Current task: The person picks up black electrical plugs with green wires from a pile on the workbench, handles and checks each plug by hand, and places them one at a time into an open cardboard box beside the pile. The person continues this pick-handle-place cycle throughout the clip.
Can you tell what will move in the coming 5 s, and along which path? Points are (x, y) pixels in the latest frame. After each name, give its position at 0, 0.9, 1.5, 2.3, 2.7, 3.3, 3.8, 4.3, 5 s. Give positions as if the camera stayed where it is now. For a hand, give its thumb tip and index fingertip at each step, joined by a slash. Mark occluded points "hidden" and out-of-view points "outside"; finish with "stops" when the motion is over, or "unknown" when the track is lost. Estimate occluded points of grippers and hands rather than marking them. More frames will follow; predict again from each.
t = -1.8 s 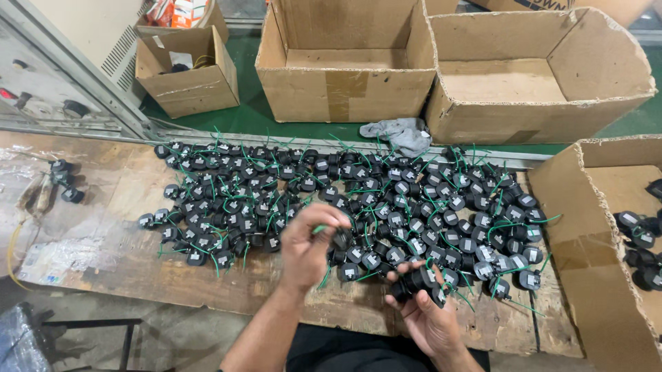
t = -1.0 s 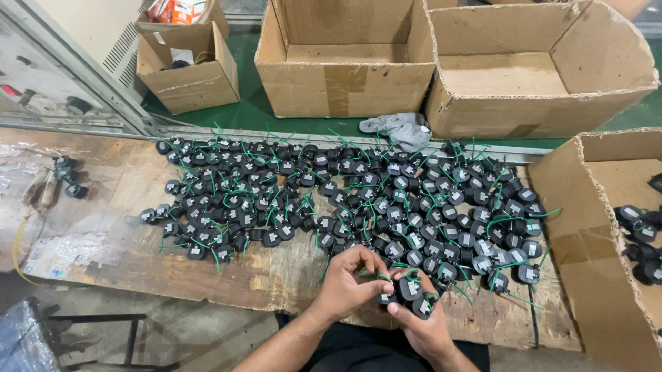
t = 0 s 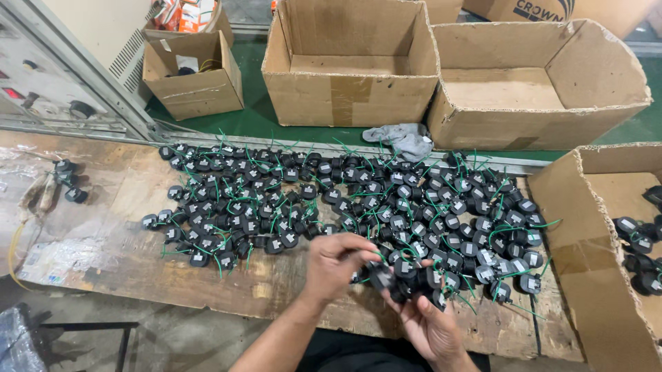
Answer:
bunch of black plugs with green wires: (416, 282) (433, 304) (419, 289) (437, 296) (445, 308) (447, 300) (556, 253) outside outside
left hand: (372, 253)/(373, 250) (384, 268)/(368, 254) (311, 190)/(313, 184) (410, 297)/(408, 287) (428, 313)/(413, 291) (419, 310)/(392, 281) (340, 263)/(336, 260) (337, 245)/(331, 238) (370, 226)/(378, 223)
right hand: (421, 301)/(424, 264) (420, 325)/(435, 285) (420, 300)/(419, 260) (406, 306)/(436, 267) (408, 309)/(435, 279) (420, 310)/(440, 273) outside (557, 278)/(553, 260) (428, 315)/(433, 269)

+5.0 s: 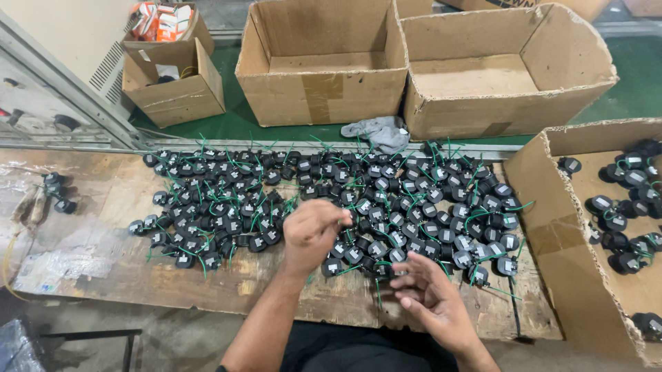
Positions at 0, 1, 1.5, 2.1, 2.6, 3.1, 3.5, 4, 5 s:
bunch of black plugs with green wires: hidden (387, 300) (385, 312) (395, 291) (386, 302) (384, 308) (389, 300) (394, 303) (402, 305)
left hand: (340, 217)/(346, 214) (374, 293)/(385, 285) (373, 285)/(358, 270) (339, 223)/(333, 222) (377, 299)/(374, 291) (355, 216)/(352, 211) (335, 204)/(338, 201) (385, 291)/(390, 282) (333, 186)/(335, 178)
right hand: (403, 301)/(407, 257) (379, 314)/(381, 295) (371, 317)/(375, 298) (379, 300)/(390, 261) (377, 315)/(378, 293) (369, 319)/(370, 289) (376, 304)/(369, 293) (375, 308)/(381, 283) (373, 307)/(391, 298)

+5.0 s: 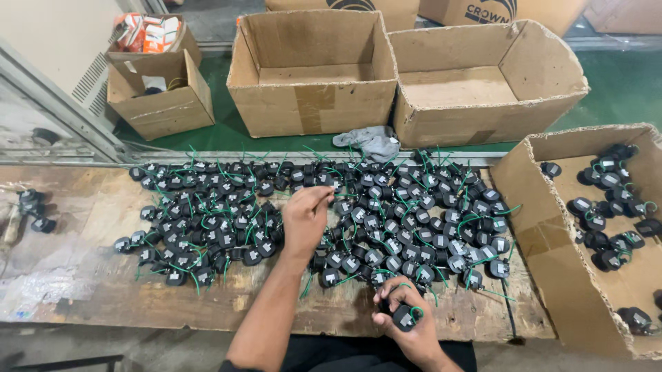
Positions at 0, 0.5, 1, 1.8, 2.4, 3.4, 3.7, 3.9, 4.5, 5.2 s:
bunch of black plugs with green wires: (401, 313) (403, 304) (396, 312) (413, 284) (419, 296) (420, 277) (428, 267) (431, 272) (439, 272) (409, 286)
left hand: (328, 196)/(331, 188) (376, 286)/(382, 280) (374, 264)/(363, 255) (390, 266)/(388, 252) (400, 283)/(388, 271) (401, 253)/(402, 249) (397, 266)/(404, 257) (413, 272)/(397, 258) (373, 214)/(376, 204) (372, 226)/(367, 219)
right hand: (373, 317)/(390, 307) (381, 312)/(388, 285) (376, 317)/(386, 296) (411, 294)/(409, 265) (392, 305)/(410, 278) (422, 290)/(424, 258) (423, 286)/(442, 258) (421, 286)/(450, 262) (449, 279)/(453, 251) (414, 299)/(420, 258)

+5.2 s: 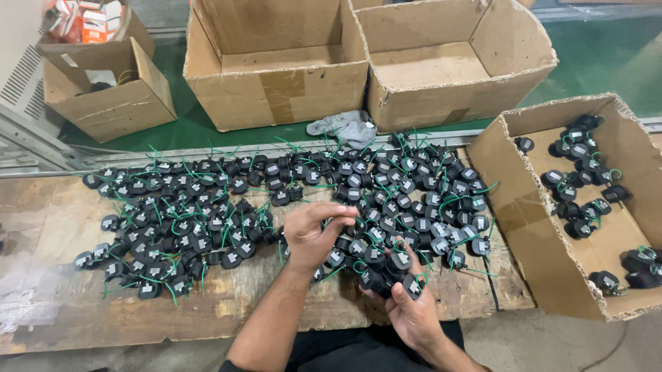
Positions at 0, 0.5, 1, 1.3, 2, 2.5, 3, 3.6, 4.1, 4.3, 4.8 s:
bunch of black plugs with green wires: (393, 277) (390, 266) (408, 266) (573, 188) (548, 163) (548, 163) (548, 163) (548, 163) hidden hidden hidden
bunch of black plugs with green wires: hidden hidden hidden hidden hidden (381, 268) (386, 277) (387, 283) (390, 272) (394, 260) (382, 292)
left hand: (352, 217)/(346, 210) (373, 252)/(387, 246) (387, 267)/(382, 237) (368, 214)/(359, 188) (360, 203)/(363, 191) (378, 254)/(380, 245) (386, 257)/(381, 231) (374, 228)/(375, 211) (371, 226)/(355, 214) (393, 267)/(386, 255) (395, 279)/(402, 274)
right hand: (399, 287)/(403, 244) (395, 280)/(407, 238) (404, 279)/(416, 234) (604, 183)/(588, 166) (446, 257)/(450, 215) (373, 281)/(370, 261) (372, 284)/(379, 265) (376, 288)/(372, 273) (381, 282)/(389, 235) (391, 270)/(391, 238) (370, 304)/(372, 291)

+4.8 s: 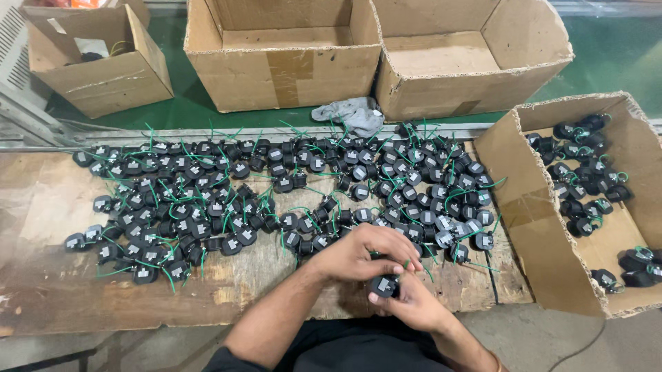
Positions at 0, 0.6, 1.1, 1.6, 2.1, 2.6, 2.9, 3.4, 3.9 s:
bunch of black plugs with green wires: (385, 285) (390, 275) (408, 258) (405, 248) (402, 255) (410, 265) (412, 270) (421, 263) (403, 267)
left hand: (402, 273)/(409, 268) (399, 274)/(394, 260) (377, 216)/(379, 209) (370, 229)/(376, 226) (394, 261)/(393, 248) (361, 226)/(357, 213) (358, 229)/(354, 222) (356, 192)/(359, 190) (393, 249)/(401, 242)
right hand: (371, 296)/(373, 283) (376, 285)/(381, 270) (395, 266)/(399, 232) (387, 267)/(402, 224) (385, 259)/(391, 242) (383, 265)/(403, 261) (383, 270)/(406, 267) (403, 261)/(409, 247) (383, 270)/(384, 247)

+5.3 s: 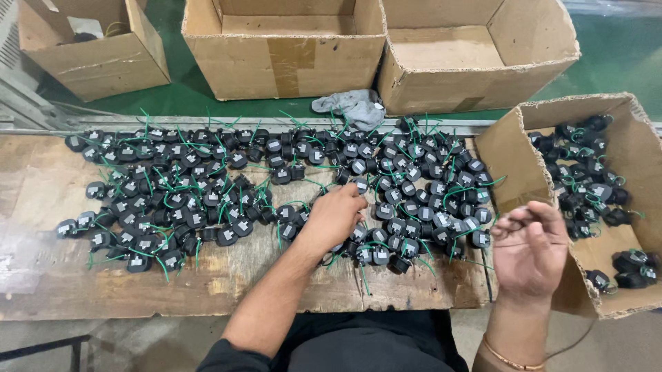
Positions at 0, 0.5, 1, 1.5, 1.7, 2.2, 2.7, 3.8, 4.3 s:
bunch of black plugs with green wires: hidden (385, 250) (396, 249) (391, 253) (410, 245) (420, 240) (391, 248) (393, 250) (536, 210)
left hand: (362, 220)/(363, 210) (383, 242)/(389, 237) (390, 235)/(398, 228) (395, 252)/(371, 235) (385, 212)/(368, 205) (370, 198)/(370, 189) (378, 229)/(396, 228) (396, 245)/(379, 234) (389, 221)/(378, 213)
right hand: (539, 229)/(536, 212) (394, 254)/(412, 201) (384, 263)/(384, 243) (378, 259)/(387, 242) (392, 248)/(403, 229) (403, 241)/(416, 211) (375, 259)/(381, 230) (379, 255)/(385, 231) (553, 226)/(568, 199)

